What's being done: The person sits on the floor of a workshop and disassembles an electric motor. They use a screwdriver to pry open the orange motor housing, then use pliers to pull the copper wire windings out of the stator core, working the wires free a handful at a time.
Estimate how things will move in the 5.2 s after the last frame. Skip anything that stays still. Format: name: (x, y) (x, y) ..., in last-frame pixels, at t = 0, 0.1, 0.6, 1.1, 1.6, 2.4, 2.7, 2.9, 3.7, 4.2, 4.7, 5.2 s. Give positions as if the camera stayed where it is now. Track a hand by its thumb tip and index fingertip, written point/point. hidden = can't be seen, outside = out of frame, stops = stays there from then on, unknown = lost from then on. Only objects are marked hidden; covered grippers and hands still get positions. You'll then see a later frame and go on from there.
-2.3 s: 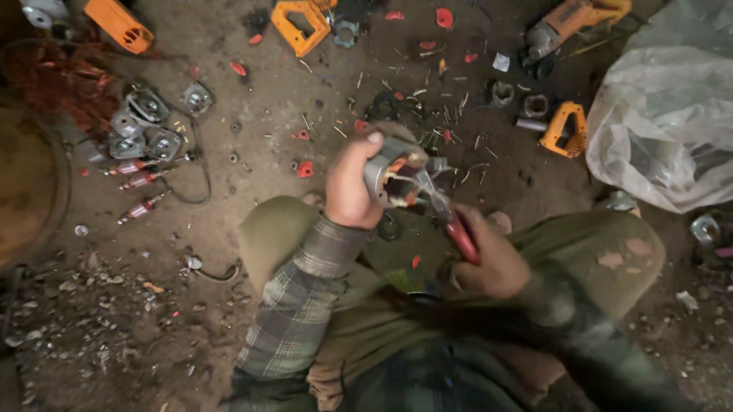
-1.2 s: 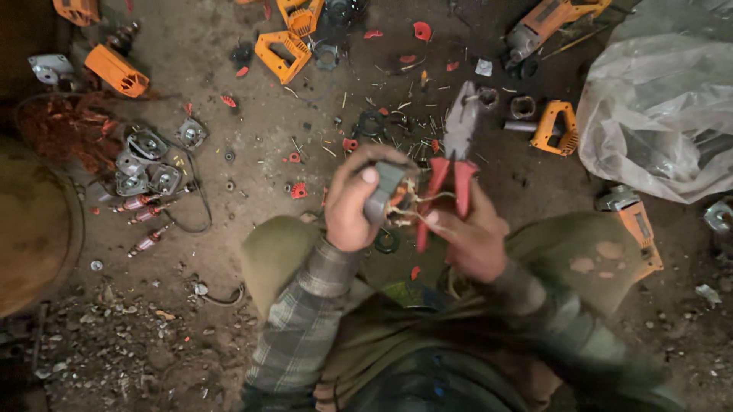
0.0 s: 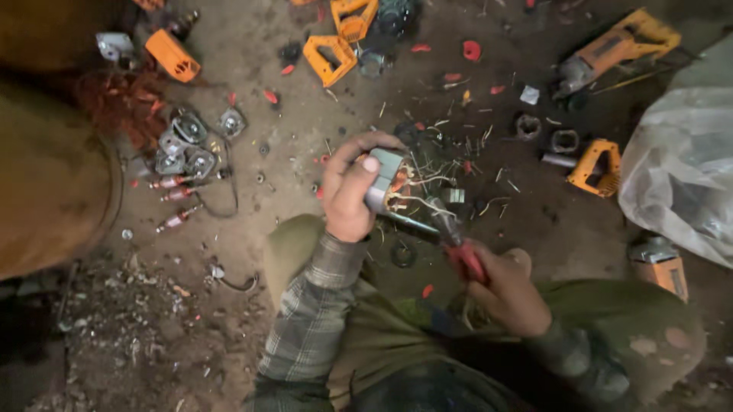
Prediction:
steel motor stator with copper windings: (387, 181) (393, 188) (392, 193) (390, 194) (393, 193) (412, 205) (407, 208) (402, 223) (409, 210) (416, 215) (419, 208) (399, 225)
red-handled pliers: (456, 243) (454, 247) (447, 250) (448, 252) (474, 247) (465, 243) (460, 248) (463, 265) (460, 255) (448, 257) (446, 242) (451, 270)
left hand: (371, 164)/(390, 143) (380, 172)/(399, 153) (382, 175)/(404, 157) (371, 163)/(399, 154) (373, 159)/(402, 157) (403, 176)/(411, 178) (396, 175)/(408, 176) (393, 182)/(414, 186) (401, 176)/(413, 181) (407, 185)/(409, 179) (412, 176)/(407, 168) (391, 186)/(418, 196)
right hand: (470, 286)/(458, 244) (471, 290)/(455, 245) (466, 291)/(454, 240) (468, 297)/(456, 245) (498, 292)/(486, 240) (490, 266)/(479, 220) (475, 288)/(468, 231) (476, 313)/(467, 253) (471, 284)/(468, 270) (444, 294)/(447, 247) (446, 270)/(455, 221) (449, 305)/(443, 268)

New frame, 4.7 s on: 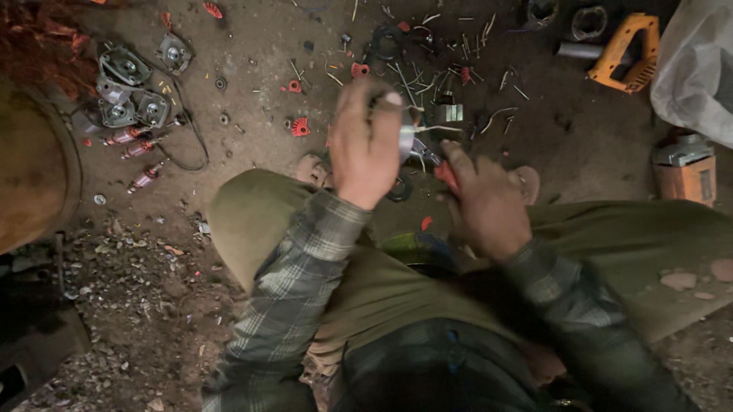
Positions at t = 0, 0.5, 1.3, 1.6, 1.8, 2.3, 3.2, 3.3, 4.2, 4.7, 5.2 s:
steel motor stator with copper windings: (404, 135) (381, 160) (373, 132) (376, 133) (388, 136) (388, 132) (370, 104) (369, 106) (392, 119) (393, 114) (389, 113)
red-handled pliers: (442, 171) (449, 201) (431, 200) (433, 196) (440, 199) (444, 196) (430, 162) (429, 164) (467, 164) (459, 163) (456, 164)
left hand: (392, 96)/(386, 86) (364, 112)/(401, 121) (360, 121)/(377, 94) (368, 121)/(380, 87) (393, 136)/(395, 98) (393, 145)/(391, 84) (322, 90)/(353, 51) (322, 96)/(349, 53) (419, 126)/(406, 90) (424, 114)/(407, 85) (418, 112)/(401, 84)
right hand: (443, 202)/(451, 145) (448, 239)/(440, 199) (447, 240)/(429, 203) (442, 235)/(432, 195) (439, 233)/(432, 193) (423, 247)/(421, 195) (414, 223)/(414, 174) (419, 209)/(423, 168) (475, 190)/(474, 137) (465, 194)/(466, 145) (458, 191)/(459, 151)

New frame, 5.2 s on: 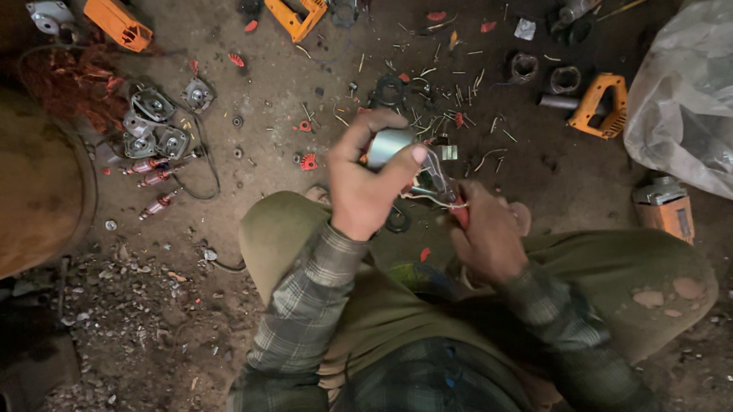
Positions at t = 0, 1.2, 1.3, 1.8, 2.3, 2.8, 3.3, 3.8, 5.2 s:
steel motor stator with copper windings: (393, 151) (394, 164) (388, 175) (380, 176) (389, 172) (400, 165) (391, 178) (399, 219) (405, 179)
red-handled pliers: (452, 198) (448, 210) (455, 217) (455, 214) (458, 216) (448, 213) (444, 204) (471, 217) (450, 218)
left hand: (419, 151)/(403, 126) (372, 140)/(411, 125) (374, 159)/(409, 143) (379, 161)/(391, 143) (404, 165)/(406, 145) (421, 164)/(405, 140) (375, 144)/(398, 140) (404, 182)/(417, 192) (425, 176)/(409, 161)
right hand: (455, 223)/(455, 186) (459, 276)/(432, 237) (473, 266)/(443, 215) (467, 249)/(454, 215) (465, 249)/(452, 203) (430, 252)/(438, 222) (445, 211)/(452, 188) (477, 211)/(483, 190) (459, 239)/(457, 208)

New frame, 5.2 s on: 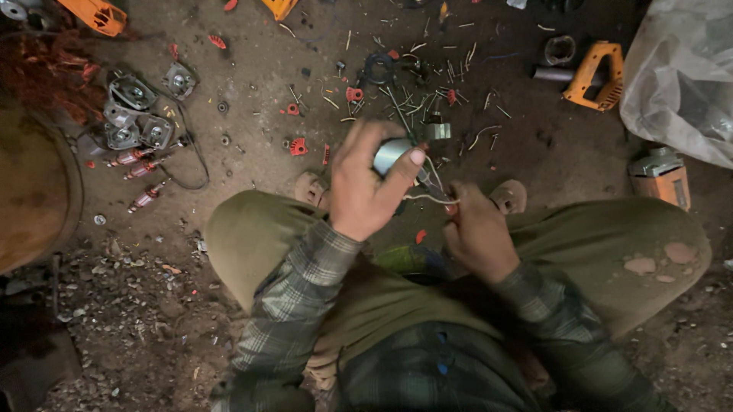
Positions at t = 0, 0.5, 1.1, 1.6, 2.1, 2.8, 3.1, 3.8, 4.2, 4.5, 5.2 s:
steel motor stator with copper windings: (396, 158) (411, 164) (405, 159) (394, 198) (403, 227) (393, 177) (400, 174) (411, 170) (405, 183) (403, 204) (392, 204)
red-handled pliers: (444, 198) (441, 200) (434, 196) (442, 258) (435, 299) (445, 238) (455, 221) (455, 215) (452, 237) (444, 264) (450, 271)
left hand: (417, 154)/(400, 139) (436, 161)/(406, 135) (440, 163)/(401, 133) (395, 194)/(416, 175) (388, 224)/(436, 236) (405, 167)/(412, 151) (419, 178)/(414, 159) (439, 175)/(419, 150) (422, 172)/(423, 162) (405, 191)/(426, 183) (393, 202)/(420, 192)
right hand: (454, 219)/(451, 187) (442, 213)/(445, 196) (427, 210)/(440, 187) (445, 298)/(414, 247) (462, 349)/(440, 315) (446, 267)/(430, 237) (454, 236)/(453, 198) (453, 229)/(455, 207) (434, 278)/(436, 262) (454, 307)/(445, 283) (478, 324)/(449, 299)

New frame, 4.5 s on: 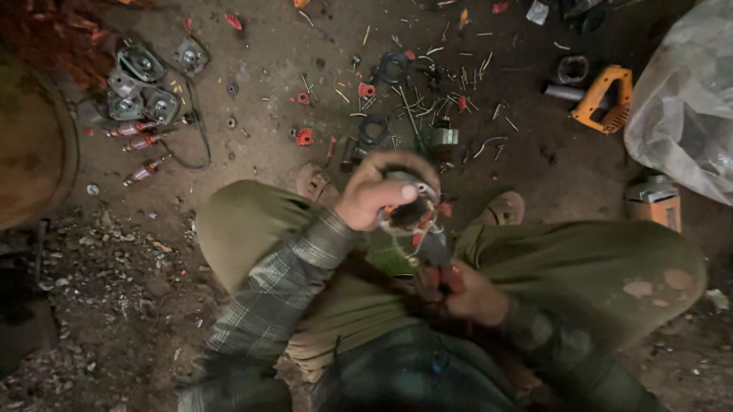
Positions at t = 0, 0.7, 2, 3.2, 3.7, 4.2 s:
steel motor stator with copper windings: (407, 204) (396, 203) (414, 180) (415, 187) (393, 188) (398, 180)
red-handled pliers: (439, 268) (446, 275) (454, 225) (446, 239) (423, 248) (454, 225)
left hand: (411, 191)/(431, 186) (398, 201)/(424, 194) (438, 192)/(427, 170) (406, 163)/(418, 154) (382, 159)/(414, 161) (408, 165)/(413, 153)
right hand: (445, 311)/(438, 287) (469, 330)/(442, 302) (455, 242)/(456, 203) (434, 274)/(422, 240) (422, 264)/(429, 234) (453, 248)/(456, 215)

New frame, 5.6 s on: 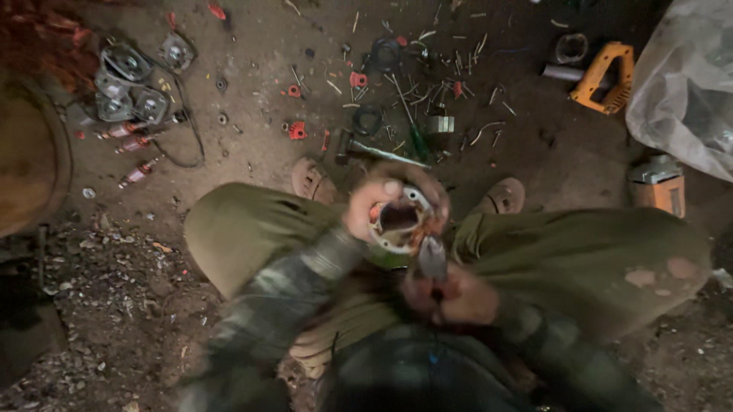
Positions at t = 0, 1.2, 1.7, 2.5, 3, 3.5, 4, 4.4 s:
steel motor stator with copper windings: (401, 219) (412, 176) (419, 184) (408, 219) (402, 193) (396, 166) (393, 166) (406, 179)
red-handled pliers: (434, 278) (452, 223) (448, 233) (444, 282) (442, 260) (479, 218) (453, 202) (446, 207)
left hand: (388, 190)/(429, 200) (435, 185)/(422, 166) (440, 191)/(426, 174) (401, 198)/(444, 217) (411, 188)/(421, 168) (417, 159)/(411, 142) (410, 162)/(405, 148) (423, 176)/(413, 154)
right hand: (430, 315)/(424, 294) (450, 247)/(450, 202) (427, 257)/(430, 218) (462, 336)/(430, 311) (447, 294)/(433, 280) (472, 258)/(472, 239) (461, 209)/(456, 184) (454, 230)/(444, 192)

